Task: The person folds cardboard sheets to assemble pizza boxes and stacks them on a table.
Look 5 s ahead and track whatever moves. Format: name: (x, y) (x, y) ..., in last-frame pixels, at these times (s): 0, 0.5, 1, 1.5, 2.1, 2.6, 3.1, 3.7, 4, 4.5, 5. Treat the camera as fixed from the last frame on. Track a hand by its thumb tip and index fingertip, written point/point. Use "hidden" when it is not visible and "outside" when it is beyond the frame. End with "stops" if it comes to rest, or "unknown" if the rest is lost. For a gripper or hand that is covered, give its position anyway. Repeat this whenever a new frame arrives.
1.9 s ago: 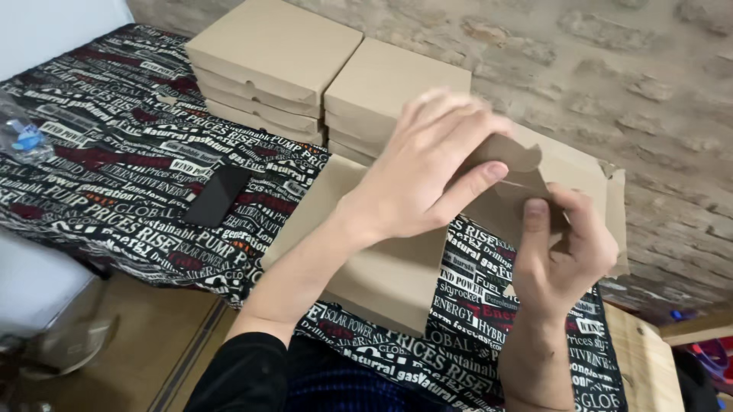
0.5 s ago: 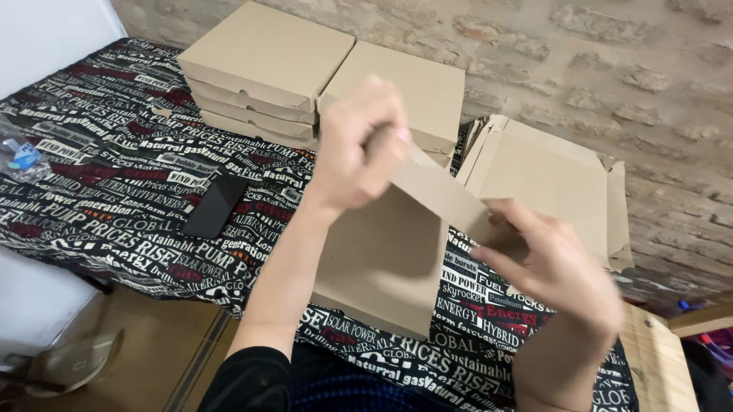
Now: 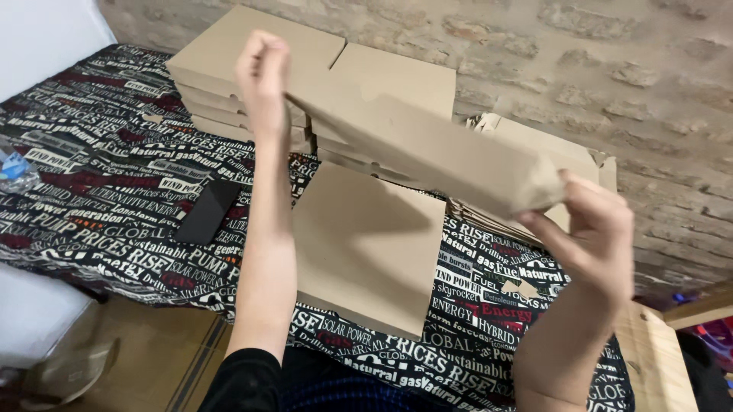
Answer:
folded cardboard box lid: (412, 154) (406, 170) (409, 177) (411, 174) (407, 178) (408, 164) (412, 162) (406, 169) (406, 172) (392, 181) (409, 170)
left hand: (282, 45)/(281, 67) (429, 141)/(422, 158) (432, 179)/(408, 177) (440, 175)/(458, 156) (457, 219)/(436, 185) (358, 129)/(325, 91) (326, 65)/(323, 83) (437, 147)/(426, 154) (443, 174)/(444, 175) (433, 197)/(419, 202) (320, 92)/(320, 121)
right hand: (521, 217)/(524, 209) (487, 197)/(491, 213) (456, 209)/(451, 233) (456, 206)/(454, 225) (452, 214)/(458, 228) (495, 246)/(510, 215) (501, 189)/(510, 182) (457, 196)/(451, 191) (451, 199)/(445, 188) (440, 213)/(446, 194) (483, 242)/(493, 213)

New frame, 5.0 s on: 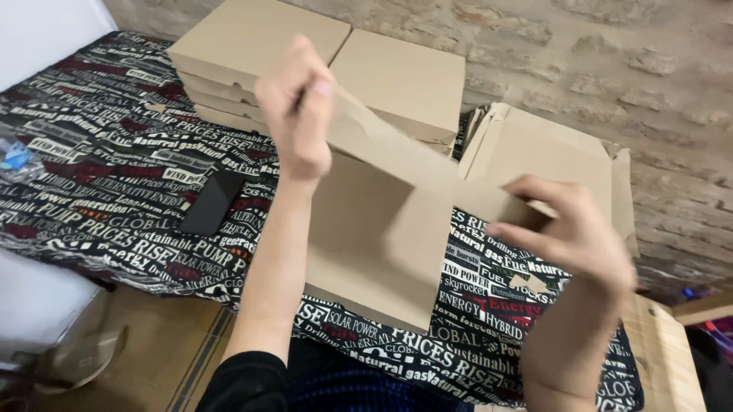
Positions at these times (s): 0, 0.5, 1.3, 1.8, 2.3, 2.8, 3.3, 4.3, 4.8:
folded cardboard box lid: (412, 162) (411, 154) (384, 155) (401, 164) (393, 137) (422, 161) (423, 167) (580, 214) (580, 214)
closed cardboard pizza box: (366, 238) (366, 238) (366, 238) (366, 238) (366, 238) (366, 238) (366, 238) (366, 235) (378, 206)
left hand: (320, 80)/(320, 111) (343, 48)/(341, 57) (436, 170)/(431, 165) (423, 170)/(414, 171) (253, 38)/(256, 63) (390, 96)/(393, 75) (459, 214)/(460, 133) (315, 252)/(294, 221) (306, 254)/(291, 215)
right hand: (488, 236)/(499, 206) (469, 220)/(495, 210) (448, 191)/(450, 193) (450, 207)/(452, 204) (507, 242)/(505, 209) (470, 216)/(495, 209) (470, 229)/(494, 201) (461, 285)/(473, 247) (432, 324)/(459, 265)

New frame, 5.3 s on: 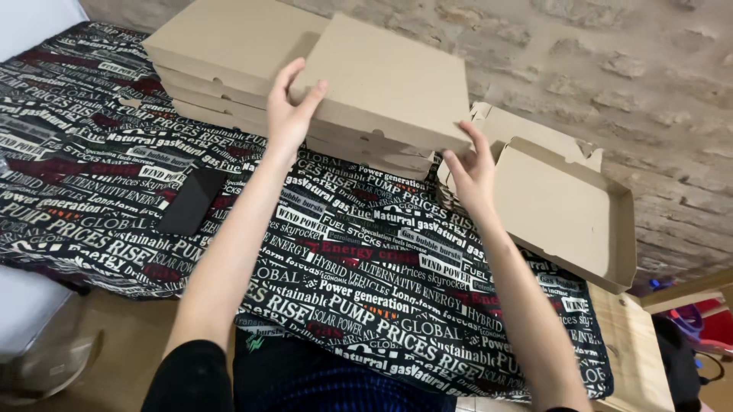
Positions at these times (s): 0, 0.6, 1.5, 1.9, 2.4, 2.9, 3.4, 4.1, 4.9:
folded cardboard box lid: (558, 213) (558, 213) (555, 206) (542, 184) (438, 213) (380, 241) (357, 241) (355, 236) (377, 243)
closed cardboard pizza box: (384, 82) (385, 75) (383, 64) (388, 79) stops
cardboard box base sheet with a dark speck: (521, 128) (521, 128) (521, 128) (521, 128) (521, 128) (521, 128) (521, 128) (531, 177) (540, 174)
left hand: (326, 82)/(304, 59) (370, 108)/(361, 87) (364, 100)/(346, 76) (414, 139)/(407, 103) (438, 233)/(437, 212) (297, 275)/(293, 265) (280, 304)/(278, 302) (296, 308)/(304, 296) (394, 263)/(429, 242)
right hand: (446, 152)/(461, 123) (445, 204)/(462, 165) (497, 219)/(497, 215) (496, 207)/(497, 202) (461, 249)/(465, 231) (550, 192)/(535, 180) (471, 201)/(471, 184) (461, 210)/(463, 197) (504, 172)/(500, 167)

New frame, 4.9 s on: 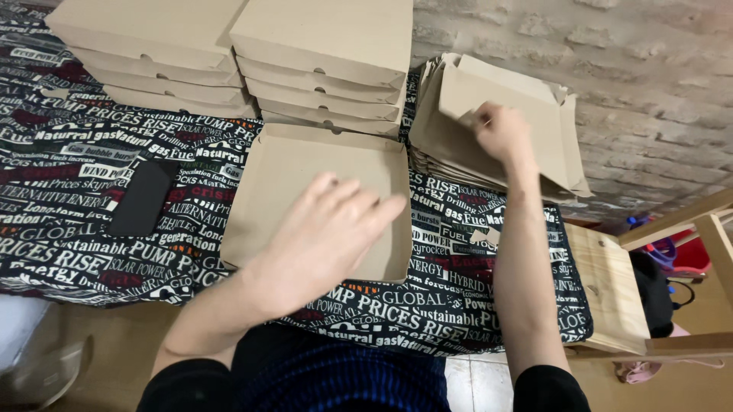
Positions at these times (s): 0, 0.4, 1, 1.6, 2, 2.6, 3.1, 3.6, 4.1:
cardboard box base sheet with a dark speck: (510, 120) (538, 105) (454, 199) (429, 183) (406, 191) (389, 209) (290, 184) (262, 153) (300, 149)
left hand: (362, 232)/(396, 207) (397, 183)/(412, 151) (436, 164)/(431, 140) (413, 145)/(437, 128) (405, 164)/(444, 156) (371, 163)/(381, 160) (328, 98)/(321, 109) (384, 108)/(368, 118) (370, 130)/(388, 84)
right hand: (477, 123)/(473, 119) (644, 85)/(628, 99) (473, 181)/(473, 175) (468, 185)/(477, 206) (456, 191)/(461, 206) (450, 204)/(454, 209) (404, 197)/(429, 194) (403, 163)/(403, 158) (414, 156)/(417, 162)

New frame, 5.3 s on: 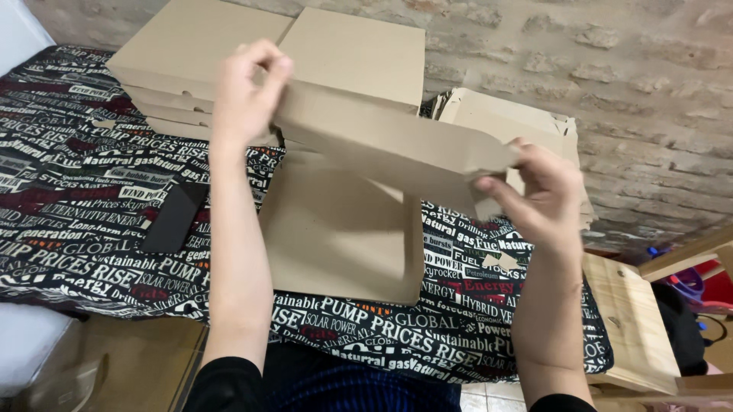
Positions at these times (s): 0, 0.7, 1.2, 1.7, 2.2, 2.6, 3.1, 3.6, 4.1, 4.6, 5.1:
cardboard box base sheet with a dark speck: (384, 143) (373, 158) (389, 172) (370, 139) (392, 164) (355, 124) (368, 118) (369, 131) (353, 169) (353, 216) (353, 224)
left hand: (289, 61)/(284, 78) (414, 158)/(417, 151) (400, 154)/(390, 158) (226, 46)/(230, 69) (418, 198)/(405, 141) (246, 75)/(198, 23) (249, 37)/(231, 11) (270, 64)/(263, 33) (281, 111)/(264, 66) (301, 155)/(295, 130) (304, 162)/(294, 149)
right hand: (479, 183)/(484, 167) (437, 189)/(447, 197) (453, 193)/(453, 198) (489, 193)/(501, 185) (477, 187)/(468, 164) (506, 199)/(495, 130) (480, 127)/(505, 76) (474, 130)/(487, 112) (429, 183)/(425, 187) (425, 215)/(445, 237) (428, 207)/(432, 185)

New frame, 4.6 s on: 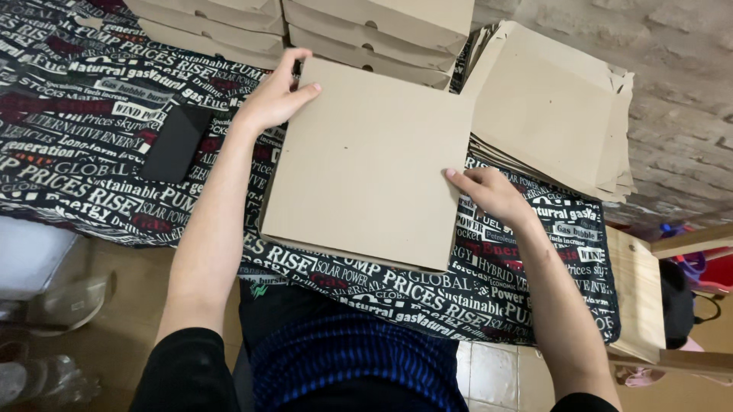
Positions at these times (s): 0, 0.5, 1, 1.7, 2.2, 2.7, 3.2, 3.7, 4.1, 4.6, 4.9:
folded cardboard box lid: (372, 192) (372, 183) (377, 192) (371, 211) (365, 215) (362, 218) (356, 213) (423, 148) hidden outside outside
cardboard box base sheet with a dark speck: (369, 164) (367, 173) (370, 184) (370, 203) (372, 206) (372, 209) (367, 205) (436, 144) hidden hidden hidden
left hand: (317, 87)/(311, 55) (318, 96)/(308, 79) (319, 95)/(303, 95) (324, 115)/(306, 124) (323, 151)/(290, 138) (318, 297)/(293, 200) (325, 286)/(306, 236) (305, 220)/(303, 192) (233, 153)/(187, 101) outside outside
right hand: (447, 171)/(465, 197) (451, 163)/(458, 137) (445, 119)/(446, 109) (439, 133)/(440, 130) (434, 167)/(457, 171) (446, 219)/(465, 195) (444, 250)/(459, 219) (470, 244)/(494, 205) (442, 118)/(436, 110) (468, 138)/(476, 102) (484, 167)/(495, 143)

